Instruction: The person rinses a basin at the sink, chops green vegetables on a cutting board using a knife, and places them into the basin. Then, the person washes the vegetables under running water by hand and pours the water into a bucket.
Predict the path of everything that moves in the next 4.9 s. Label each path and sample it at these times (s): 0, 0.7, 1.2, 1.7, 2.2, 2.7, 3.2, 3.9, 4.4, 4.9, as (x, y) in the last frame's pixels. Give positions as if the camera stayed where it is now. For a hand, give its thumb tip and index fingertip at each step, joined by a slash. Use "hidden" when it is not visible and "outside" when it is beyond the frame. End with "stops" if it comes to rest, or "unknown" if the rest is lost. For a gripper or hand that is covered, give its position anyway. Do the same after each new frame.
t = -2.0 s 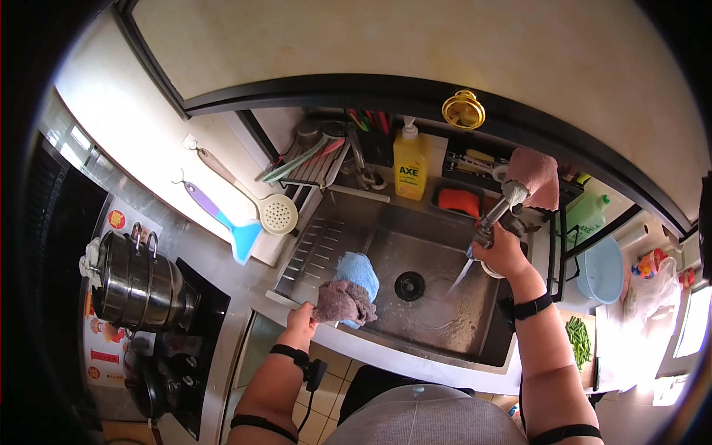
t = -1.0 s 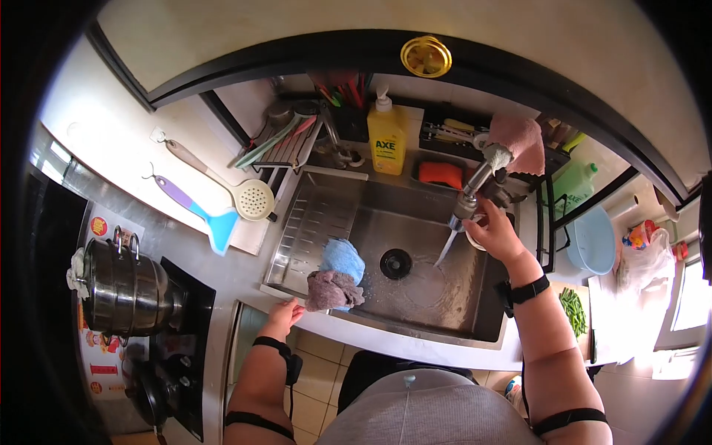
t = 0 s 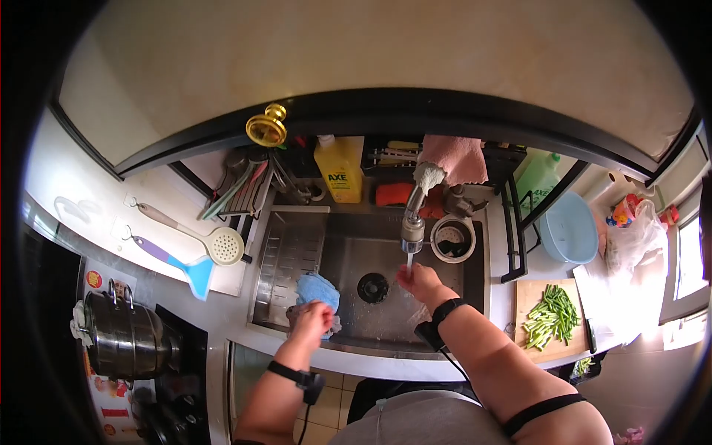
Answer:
left hand: (326, 305)/(327, 308) (408, 261)/(417, 259) (409, 261)/(419, 261) (428, 271)/(426, 274) (402, 271)/(405, 268) (400, 280)/(402, 281) (408, 297)/(401, 290) (540, 353)/(554, 316) (548, 337)/(561, 302) unknown
right hand: (410, 266)/(402, 268) (409, 261)/(403, 260) (410, 264)/(401, 267) (402, 293)/(403, 284) (470, 230)/(479, 217) (462, 246)/(467, 227) (453, 340)/(455, 325) (571, 342)/(588, 318) (562, 339)/(577, 308) (559, 334)/(568, 308)

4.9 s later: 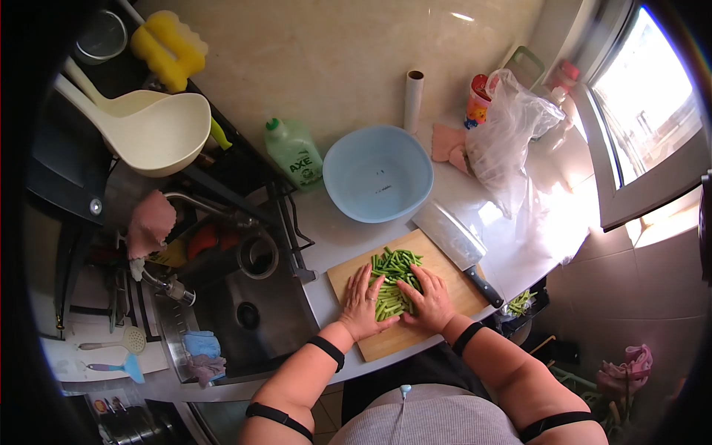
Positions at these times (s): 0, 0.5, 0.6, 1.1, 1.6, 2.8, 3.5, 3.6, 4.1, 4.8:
chopped green vegetable stalks: (394, 281) (398, 286) (398, 285) (398, 283) (401, 286) (404, 292) (387, 293) (388, 295) (386, 291) (389, 284)
right hand: (407, 314)/(399, 283) (413, 297)/(405, 277) (414, 295)/(407, 276) (415, 280)/(411, 265) (377, 173)/(385, 164) (410, 306)/(419, 261) (402, 314)/(388, 268) (404, 316)/(386, 270) (395, 306)/(379, 273) (400, 289)/(390, 271)

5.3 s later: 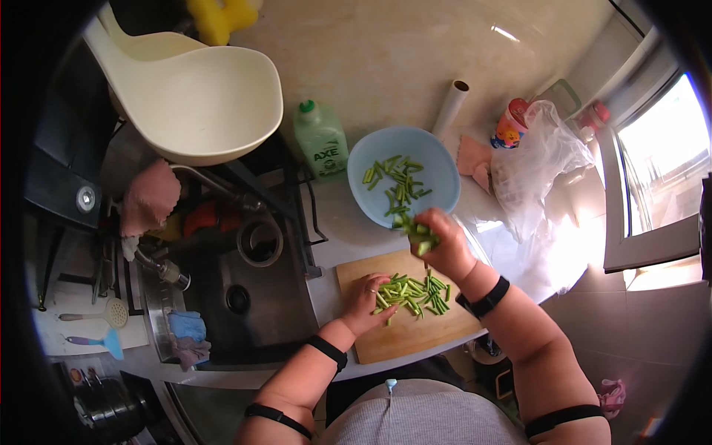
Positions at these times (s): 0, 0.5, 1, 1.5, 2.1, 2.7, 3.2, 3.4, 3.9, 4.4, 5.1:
cleaver with black handle: (472, 247) (472, 247) (472, 247) (468, 262) (491, 295) (492, 297) (487, 293) (488, 294) (476, 303) (450, 306) (437, 307)
left hand: (395, 306)/(389, 281) (394, 318)/(386, 286) (387, 329)/(376, 291) (383, 321)/(367, 292) (371, 316)/(360, 298) (356, 303)/(351, 304) (348, 298)/(340, 299) (317, 299)/(311, 303) (385, 328)/(369, 297) (424, 313)/(419, 277) (442, 291)/(444, 282)
right hand: (415, 242)/(416, 220) (409, 172)/(414, 162) (464, 288)/(467, 284) (482, 308)/(488, 288) (497, 334)/(497, 331) (495, 334)/(494, 332) (490, 331)/(489, 327) (490, 331)/(489, 327) (481, 335)/(481, 335) (458, 339)/(458, 337) (433, 342)/(433, 333)

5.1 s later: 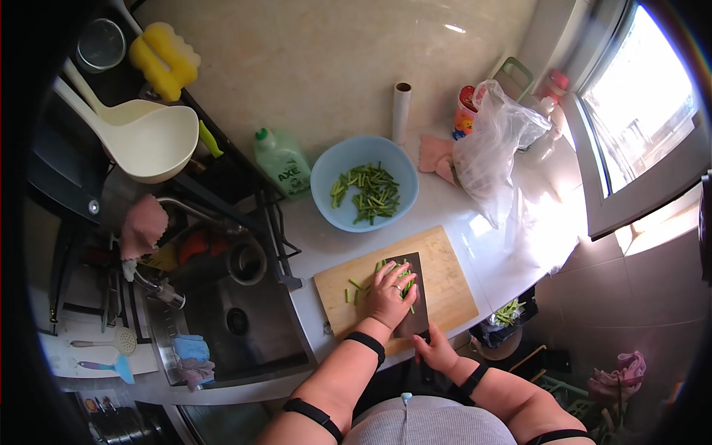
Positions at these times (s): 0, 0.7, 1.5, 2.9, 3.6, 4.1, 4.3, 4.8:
light blue plastic basin: (365, 184) (365, 184) (365, 184) (365, 184) (365, 184) (364, 184) (364, 187) (313, 302)
cleaver with black handle: (413, 303) (399, 197) (437, 280) (386, 300) (442, 222) (447, 265) stops
chopped green vegetable stalks: (393, 284) (380, 178) (363, 192) (363, 192) (363, 192) (363, 194) (365, 199) (310, 301)
left hand: (413, 286)/(414, 276) (389, 175)/(391, 164) (357, 233)/(356, 213) (383, 286)/(375, 268) (370, 185)/(368, 180) (346, 216)/(348, 227) (349, 224)/(356, 227) (290, 360)/(291, 349)
right hand: (413, 338)/(414, 329) (398, 235)/(409, 237) (447, 318)/(450, 314) (389, 337)/(396, 331) (449, 279)/(453, 264) (458, 314)/(453, 293) (457, 312)/(448, 291) (453, 312)/(445, 290)

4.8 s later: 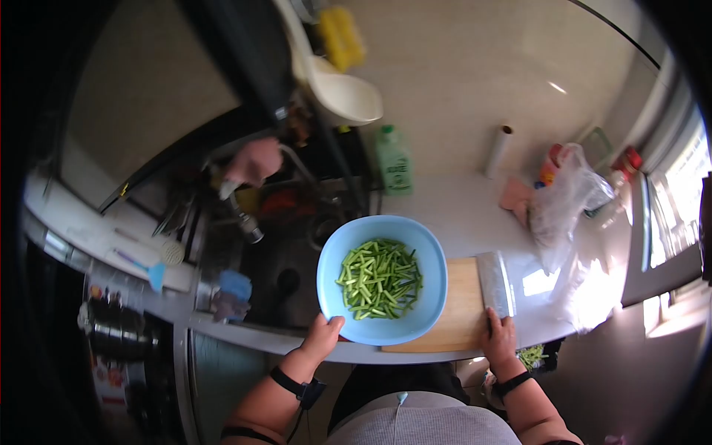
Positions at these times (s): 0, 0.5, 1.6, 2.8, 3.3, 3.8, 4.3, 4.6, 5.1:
light blue plastic basin: (382, 279) (281, 300) (282, 268) (291, 272) (292, 274) (297, 273) (293, 272) (295, 274) (304, 273)
chopped green vegetable stalks: (379, 278) (286, 307) (281, 273) (287, 279) (295, 281) stops
left hand: (343, 319)/(347, 311) (264, 335)/(268, 330) (253, 292)/(258, 292) (261, 288)/(270, 286) (262, 289)/(269, 287) (267, 291)/(276, 288) (264, 292)/(274, 287) (265, 292)/(274, 289) (273, 295)/(282, 293)
right hand: (490, 332)/(491, 310) (391, 303)/(386, 287) (302, 271)/(313, 270) (272, 292)/(267, 281) (280, 305)/(292, 277) (276, 281)/(273, 268) (280, 276)/(275, 256) (280, 306)/(284, 285) (277, 287)/(270, 268)

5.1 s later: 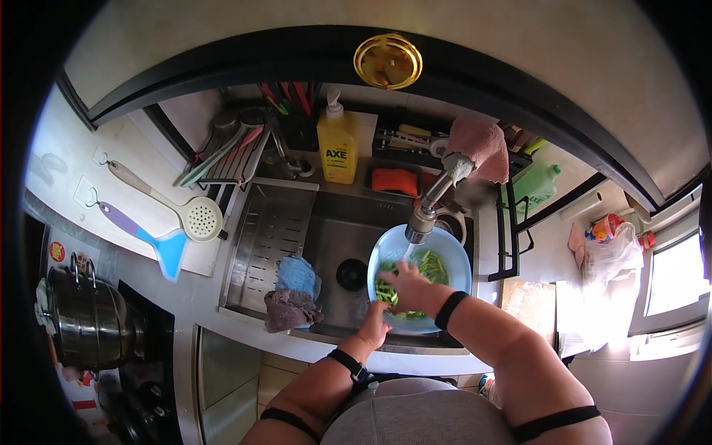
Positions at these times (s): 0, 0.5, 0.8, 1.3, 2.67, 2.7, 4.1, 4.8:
light blue plastic basin: (419, 279) (412, 279) (413, 282) (417, 275) (411, 275) (413, 276) (392, 275) (416, 296)
chopped green vegetable stalks: (411, 283) (408, 283) (403, 280) (410, 281) (401, 282) (400, 282) (387, 277) (411, 296)
left hand: (383, 304)/(390, 300) (378, 306)/(384, 299) (379, 306)/(384, 300) (382, 301)/(390, 295) (377, 304)/(384, 295) (378, 304)/(383, 295) (362, 303)/(368, 294) (376, 316)/(388, 309)
right hand: (401, 297)/(389, 271) (415, 293)/(406, 260) (401, 321)/(391, 291) (395, 292)/(383, 266) (407, 271)/(395, 243) (403, 278)/(391, 247) (464, 220)/(477, 205) (452, 312)/(456, 311)

